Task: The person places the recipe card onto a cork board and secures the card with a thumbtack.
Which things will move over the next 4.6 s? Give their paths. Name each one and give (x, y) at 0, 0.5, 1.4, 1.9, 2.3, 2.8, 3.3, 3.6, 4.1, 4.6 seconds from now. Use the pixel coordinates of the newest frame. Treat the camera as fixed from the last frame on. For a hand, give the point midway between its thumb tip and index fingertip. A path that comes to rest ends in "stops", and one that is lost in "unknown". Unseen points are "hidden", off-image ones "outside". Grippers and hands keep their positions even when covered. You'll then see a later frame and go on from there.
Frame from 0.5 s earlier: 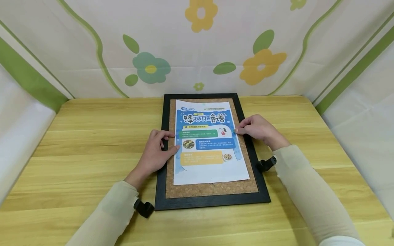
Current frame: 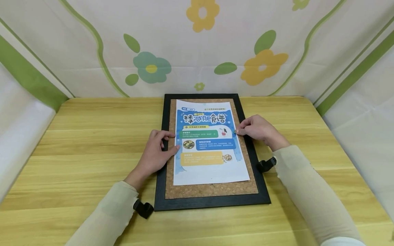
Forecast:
right hand: (238, 132) (238, 132) (239, 132) (242, 133) (250, 133) (267, 133) (276, 138) (276, 140) (274, 142) (273, 143)

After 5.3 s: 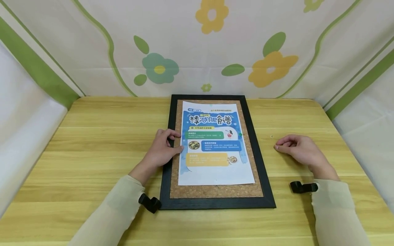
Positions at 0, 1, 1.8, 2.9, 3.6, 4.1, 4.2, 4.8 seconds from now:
pink thumbtack: (275, 146) (275, 147) (275, 143) (251, 144) (243, 148) (235, 151) (233, 153) (223, 161)
right hand: (277, 146) (277, 146) (278, 143) (254, 144) (245, 149) (237, 153) (235, 154) (224, 162)

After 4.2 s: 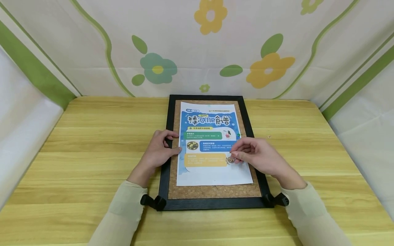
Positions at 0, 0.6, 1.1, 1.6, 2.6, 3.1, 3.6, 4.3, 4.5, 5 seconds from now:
pink thumbtack: (231, 153) (221, 161) (218, 175) (213, 179) stops
right hand: (234, 154) (223, 162) (220, 175) (215, 179) stops

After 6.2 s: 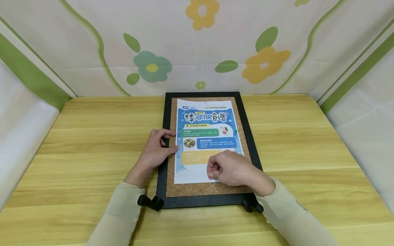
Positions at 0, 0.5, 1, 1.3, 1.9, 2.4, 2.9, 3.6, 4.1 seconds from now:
right hand: (211, 177) (212, 177) (212, 177) (213, 177) (224, 153) (247, 129) (266, 127) (268, 130) (265, 132)

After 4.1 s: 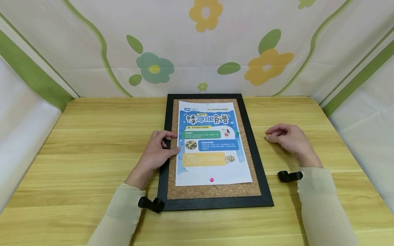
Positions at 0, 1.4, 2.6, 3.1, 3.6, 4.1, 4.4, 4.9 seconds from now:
white thumbtack: (267, 136) (268, 135) (270, 130) (269, 124) (241, 120) (207, 124) (190, 128) (182, 131)
right hand: (267, 135) (270, 134) (272, 128) (272, 124) (245, 119) (208, 124) (191, 129) (183, 130)

